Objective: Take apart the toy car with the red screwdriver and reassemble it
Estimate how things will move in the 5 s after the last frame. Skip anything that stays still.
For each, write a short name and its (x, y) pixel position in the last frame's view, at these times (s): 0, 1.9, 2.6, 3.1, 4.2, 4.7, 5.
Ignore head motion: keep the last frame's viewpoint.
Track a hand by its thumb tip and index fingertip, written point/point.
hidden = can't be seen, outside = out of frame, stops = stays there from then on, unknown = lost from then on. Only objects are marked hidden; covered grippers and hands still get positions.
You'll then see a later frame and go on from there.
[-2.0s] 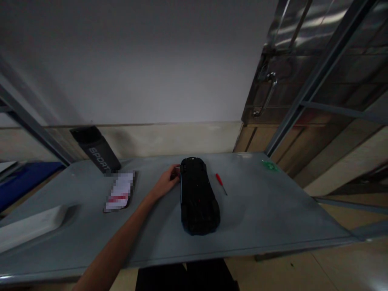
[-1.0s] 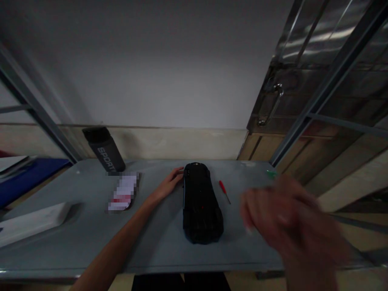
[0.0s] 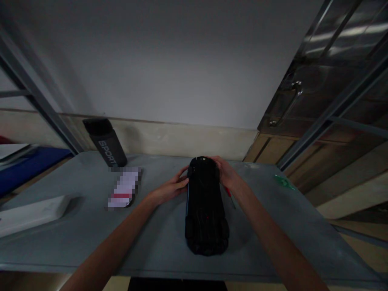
black toy car chassis: (206, 205) (240, 201) stops
right hand: (208, 159)/(202, 160) (245, 187)/(237, 182) (239, 189)/(233, 185) stops

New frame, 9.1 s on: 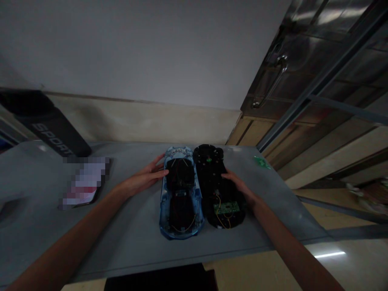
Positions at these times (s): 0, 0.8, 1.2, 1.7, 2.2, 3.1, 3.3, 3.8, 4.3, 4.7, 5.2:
black toy car chassis: (218, 186) (217, 187) (218, 187) (218, 187) (218, 187) (249, 175) (249, 180) (252, 185) (223, 184) (180, 193) (181, 195)
right hand: (219, 175)/(211, 167) (219, 175)/(213, 172) (218, 175)/(213, 172) (219, 175)/(214, 172) (219, 175)/(213, 172) (250, 162)/(236, 160) (255, 166)/(234, 163) (266, 163)/(231, 164) (226, 156)/(217, 150) (167, 170)/(185, 148) (163, 176)/(180, 161)

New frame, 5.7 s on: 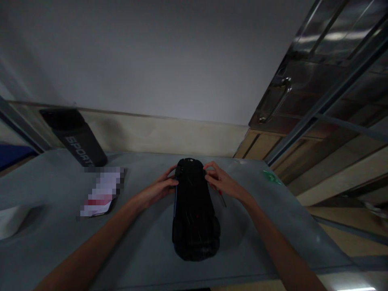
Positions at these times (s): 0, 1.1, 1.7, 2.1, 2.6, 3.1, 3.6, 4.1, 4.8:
right hand: (203, 176)/(204, 171) (212, 209)/(210, 208) (214, 207)/(212, 211) (215, 196)/(215, 196) (205, 193)/(208, 194) (203, 193)/(209, 190) (203, 193)/(209, 189) (236, 182)/(237, 184) (230, 181)/(231, 184)

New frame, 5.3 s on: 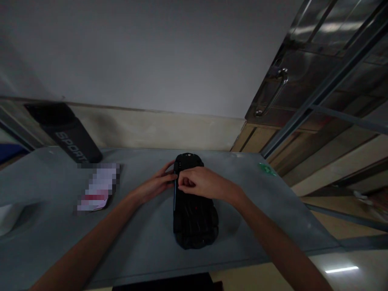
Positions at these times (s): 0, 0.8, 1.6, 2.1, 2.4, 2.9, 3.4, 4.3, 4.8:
red screwdriver: (218, 184) (218, 184) (218, 184) (219, 185) (216, 169) (216, 169) (212, 173) (215, 171) (216, 172)
left hand: (177, 176)/(179, 160) (174, 176)/(178, 161) (177, 187)/(180, 159) (177, 188)/(179, 159) (177, 185)/(179, 159) stops
right hand: (179, 190)/(182, 191) (175, 183)/(176, 187) (212, 176)/(211, 173) (214, 178)/(211, 177) (213, 166)/(210, 162) (214, 165)/(213, 159) (212, 169)/(209, 165) (210, 168)/(200, 164) (208, 169)/(200, 166)

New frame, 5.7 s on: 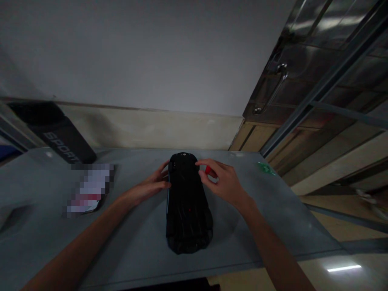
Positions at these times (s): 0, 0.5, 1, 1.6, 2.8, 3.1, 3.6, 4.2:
red screwdriver: (206, 173) (207, 172) (209, 174) (206, 173) (179, 177) (174, 174) (169, 172) hidden
left hand: (172, 185)/(175, 159) (172, 185)/(175, 159) (171, 186)/(176, 159) (171, 185)/(175, 159) (172, 187)/(176, 159) (171, 186)/(177, 162) (171, 187)/(177, 170) (169, 186)/(174, 175)
right hand: (203, 171)/(194, 167) (205, 171)/(196, 167) (207, 171)/(197, 167) (204, 171)/(192, 166) (171, 175)/(174, 181) (166, 179)/(169, 183) (165, 174)/(166, 175) (162, 178)/(163, 175)

